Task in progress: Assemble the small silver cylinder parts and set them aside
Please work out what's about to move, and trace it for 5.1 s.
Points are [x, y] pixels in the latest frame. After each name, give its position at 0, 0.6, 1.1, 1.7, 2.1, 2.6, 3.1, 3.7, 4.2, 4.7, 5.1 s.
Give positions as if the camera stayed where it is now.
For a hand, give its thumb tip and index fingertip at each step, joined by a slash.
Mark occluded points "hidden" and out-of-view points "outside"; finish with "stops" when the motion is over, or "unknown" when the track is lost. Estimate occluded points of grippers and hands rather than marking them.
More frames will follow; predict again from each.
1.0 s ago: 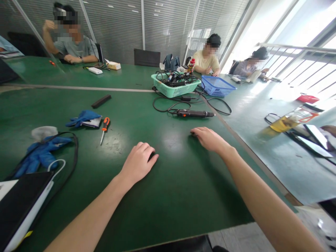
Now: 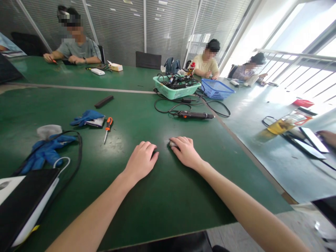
small silver cylinder with black end: [173, 144] [174, 147] [181, 148] [175, 154] [173, 156] stops
small silver cylinder with black end: [155, 150] [165, 145] [172, 142] [169, 141] [169, 142] [172, 114] stops
left hand: [157, 153]/[157, 151] [156, 150]/[161, 144] [158, 149]/[161, 145] [157, 148]/[160, 143] [157, 148]/[159, 142] [163, 156]/[163, 158] stops
right hand: [173, 146]/[170, 140] [172, 156]/[168, 144] [178, 154]/[174, 148] [175, 160]/[168, 155] [173, 162]/[165, 158] [173, 161]/[166, 157] [172, 161]/[165, 157] [168, 160]/[163, 155] stops

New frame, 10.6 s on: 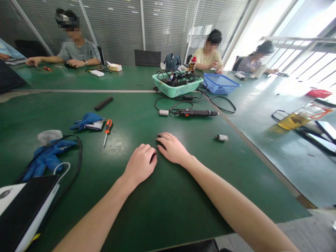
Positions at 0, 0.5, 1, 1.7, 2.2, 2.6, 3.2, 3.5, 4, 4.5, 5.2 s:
small silver cylinder with black end: [164, 113] [164, 113] [164, 113] [160, 131] [165, 155] [165, 153] [163, 154] [164, 156] stops
right hand: [159, 146]/[156, 141] [206, 132]/[209, 125] [175, 122]/[177, 116] [159, 135]/[158, 129] [171, 157]/[162, 152] [169, 159]/[161, 150] [164, 159]/[158, 153] [165, 160]/[159, 153] stops

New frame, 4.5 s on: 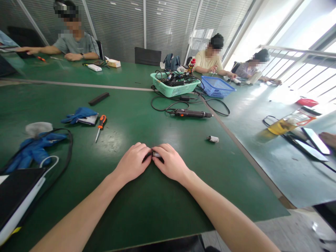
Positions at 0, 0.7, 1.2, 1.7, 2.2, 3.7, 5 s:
small silver cylinder with black end: [155, 154] [155, 154] [156, 154] [157, 154] [157, 154] [160, 153] [146, 146]
left hand: [151, 155]/[151, 158] [150, 156]/[150, 158] [149, 155]/[150, 158] [149, 155]/[150, 158] [150, 156]/[150, 158] [157, 156]/[151, 155] [146, 149]/[146, 148]
right hand: [154, 157]/[150, 152] [155, 158]/[151, 152] [155, 157]/[151, 152] [156, 157]/[152, 152] [157, 157]/[152, 152] [164, 155]/[156, 150] [151, 151]/[146, 142]

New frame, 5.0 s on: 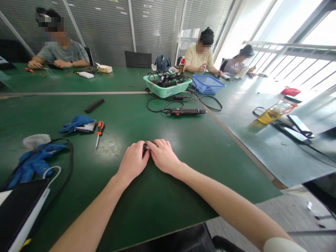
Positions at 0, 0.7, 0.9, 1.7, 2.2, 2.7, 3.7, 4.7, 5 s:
small silver cylinder with black end: hidden [163, 152] [156, 155] stops
small silver cylinder with black end: [146, 147] [155, 144] stops
left hand: [147, 150]/[147, 149] [151, 148]/[149, 146] [150, 148]/[149, 146] [153, 156]/[153, 155] [152, 158]/[153, 159] stops
right hand: [152, 151]/[146, 143] [163, 155]/[160, 151] [158, 159]/[155, 156] stops

